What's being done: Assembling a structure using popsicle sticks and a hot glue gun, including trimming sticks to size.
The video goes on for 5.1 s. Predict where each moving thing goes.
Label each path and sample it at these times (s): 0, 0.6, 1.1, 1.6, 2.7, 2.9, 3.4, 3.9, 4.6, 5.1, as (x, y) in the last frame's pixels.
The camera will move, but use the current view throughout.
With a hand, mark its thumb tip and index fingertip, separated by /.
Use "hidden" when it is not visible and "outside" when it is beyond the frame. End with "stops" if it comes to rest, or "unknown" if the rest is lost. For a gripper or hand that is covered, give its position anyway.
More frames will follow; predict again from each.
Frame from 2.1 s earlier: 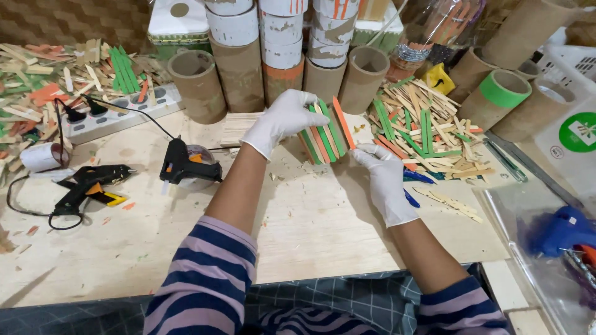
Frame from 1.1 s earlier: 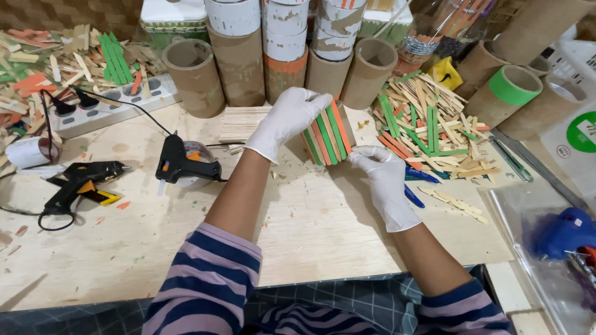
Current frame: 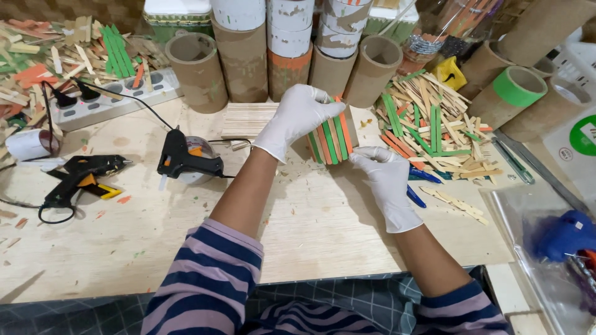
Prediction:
orange pointed popsicle stick: (345, 126) (345, 127) (347, 128) (344, 135) (342, 139) stops
left hand: (339, 111)/(334, 113) (338, 87)/(327, 111) (346, 119)/(336, 111) (343, 126)/(335, 116) (343, 133)/(334, 121) (344, 133)/(334, 119) (344, 134)/(333, 120) (341, 134)/(334, 119) stops
right hand: (349, 157)/(354, 151) (348, 160)/(354, 154) (350, 159)/(357, 153) (352, 157)/(358, 152) (348, 173)/(347, 149) (348, 170)/(347, 147) stops

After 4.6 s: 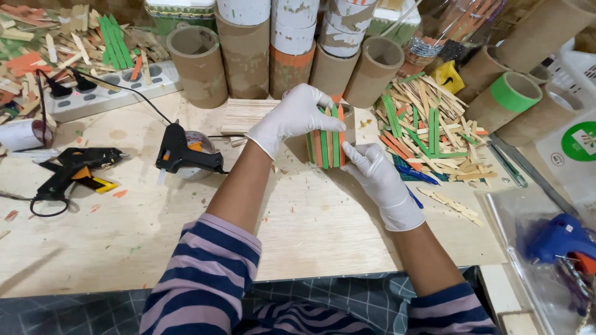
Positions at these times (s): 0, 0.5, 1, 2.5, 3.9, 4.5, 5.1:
short cardboard tube clad with colored sticks: (331, 137) (332, 137) (335, 138) (349, 149) (376, 135) (382, 122) (379, 126)
orange pointed popsicle stick: (342, 136) (342, 136) (346, 141) (348, 158) (377, 149) (390, 125) (387, 125)
left hand: (341, 130)/(333, 120) (342, 132)/(336, 121) (345, 137)/(342, 125) (345, 156)/(353, 139) (355, 108)/(355, 117) (369, 140)/(365, 102) (366, 152)/(368, 115)
right hand: (342, 166)/(341, 144) (344, 167)/(344, 145) (344, 150)/(351, 142) (336, 183)/(355, 129) (351, 163)/(368, 123) (368, 131)/(378, 113) (360, 139)/(377, 122)

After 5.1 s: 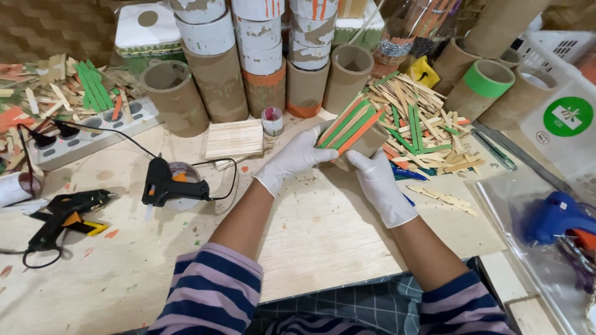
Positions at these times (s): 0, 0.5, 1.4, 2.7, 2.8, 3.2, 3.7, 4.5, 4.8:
short cardboard tube clad with colored sticks: (354, 133) (347, 131) (327, 125) (322, 122) stops
orange pointed popsicle stick: (360, 132) (327, 140) hidden (312, 131) stops
left hand: (345, 160)/(343, 124) (340, 149)/(326, 98) (316, 140)/(316, 91) (125, 42)/outside (103, 53)/(77, 28) (109, 56)/(83, 26) (120, 55)/(100, 25) (136, 53)/(121, 27) (188, 51)/(178, 28)
right hand: (336, 149)/(351, 129) (316, 150)/(359, 111) (312, 151)/(335, 106) (409, 121)/(407, 113) (409, 129)/(404, 125) (398, 140)/(404, 141) (415, 141)/(416, 151) (401, 136)/(404, 140) (404, 131)/(400, 125)

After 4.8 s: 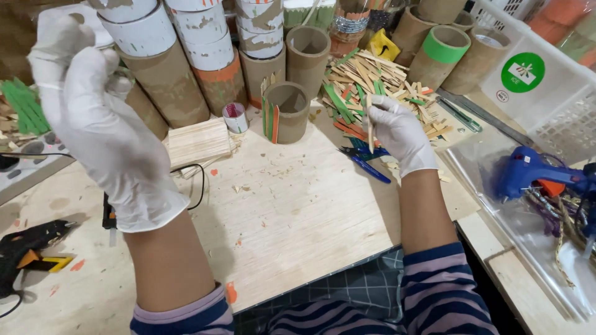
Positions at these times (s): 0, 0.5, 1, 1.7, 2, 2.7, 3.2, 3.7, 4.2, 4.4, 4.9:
plain wooden pointed popsicle stick: (370, 124) (353, 102) (307, 133) (275, 137) (267, 137) (66, 115) (75, 123) (124, 128) (137, 130) stops
black hot glue gun with orange trigger: (112, 210) (112, 210) (112, 210) (112, 210) (112, 210) (101, 214) (140, 175) (170, 131) (148, 136) (150, 134) (155, 133)
left hand: (101, 57)/(81, 31) (243, 81)/(251, 77) (301, 129)/(298, 117) (245, 147)/(239, 141) (233, 151)/(229, 148) (36, 142)/(33, 129) (67, 142)/(47, 132) (113, 147)/(102, 134) (125, 151)/(115, 137) stops
right hand: (368, 109)/(363, 104) (359, 132)/(372, 134) (326, 153)/(331, 154) (264, 150)/(267, 139) (254, 146)/(257, 132) (151, 230)/(145, 189) (175, 192)/(166, 149) (200, 147)/(208, 160) (185, 147)/(191, 165) (190, 146)/(187, 158) (193, 144)/(188, 155)

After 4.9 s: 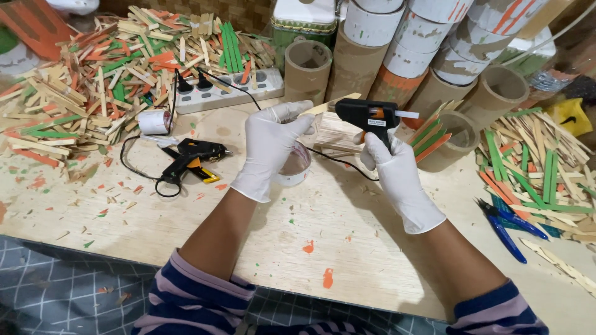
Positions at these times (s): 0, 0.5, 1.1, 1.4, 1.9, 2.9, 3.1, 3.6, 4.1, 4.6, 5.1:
orange pointed popsicle stick: (433, 148) (433, 148) (433, 148) (433, 148) (433, 148) (433, 148) (433, 148) (429, 150) (437, 138) (444, 134) (451, 135)
plain wooden pointed popsicle stick: (330, 104) (330, 106) (329, 106) (328, 105) (290, 71) (358, 132) (389, 155) (506, 134) (465, 142) (454, 136) (459, 136)
black hot glue gun with orange trigger: (369, 117) (369, 118) (371, 116) (369, 117) (332, 139) (301, 160) stops
left hand: (313, 119)/(311, 105) (313, 120)/(311, 104) (312, 120)/(310, 104) (311, 118)/(309, 103) (273, 88)/(266, 73) (331, 133)/(331, 123) (362, 146)/(361, 138) (410, 139)/(457, 107) (439, 132)/(446, 108) (445, 126)/(449, 102) (458, 133)/(459, 112)
right hand: (365, 136)/(355, 142) (363, 136)/(356, 146) (363, 135)/(359, 146) (361, 136)/(360, 147) (336, 155)/(340, 129) (383, 138)/(388, 141) (406, 157)/(412, 159) (499, 159)/(507, 156) (450, 165)/(458, 162) (447, 164)/(455, 157) (448, 163)/(456, 156)

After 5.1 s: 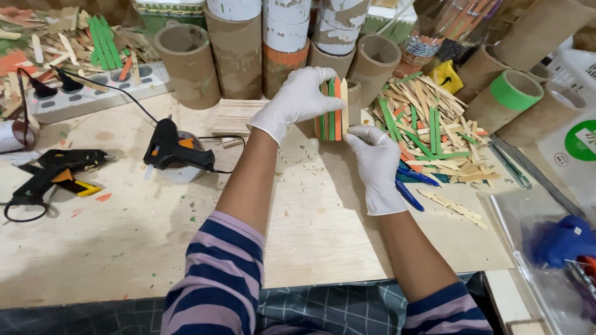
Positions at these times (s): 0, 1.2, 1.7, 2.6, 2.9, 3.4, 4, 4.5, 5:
short cardboard tube clad with colored sticks: (337, 110) (336, 113) (334, 113) (335, 115) (337, 118) (338, 119) (340, 118) (342, 121) (346, 119)
orange pointed popsicle stick: (338, 109) (342, 112) (337, 112) (338, 115) (339, 118) (340, 119) (342, 118) (345, 123) (343, 127)
plain wooden pointed popsicle stick: (345, 108) (349, 109) (344, 111) (345, 113) (346, 116) (347, 117) (349, 117) (352, 122) (350, 128)
left hand: (340, 105)/(340, 85) (343, 107)/(341, 87) (342, 110)/(337, 85) (342, 115)/(338, 90) (345, 117)/(344, 93) (347, 118)/(345, 98) (348, 116)/(344, 92) (343, 118)/(352, 94) (338, 127)/(350, 112)
right hand: (341, 136)/(347, 129) (344, 138)/(349, 130) (341, 145)/(347, 132) (351, 134)/(355, 116) (351, 131)/(349, 111) (342, 133)/(346, 110) (343, 131)/(348, 110) (350, 128)/(369, 108) (347, 130)/(367, 122)

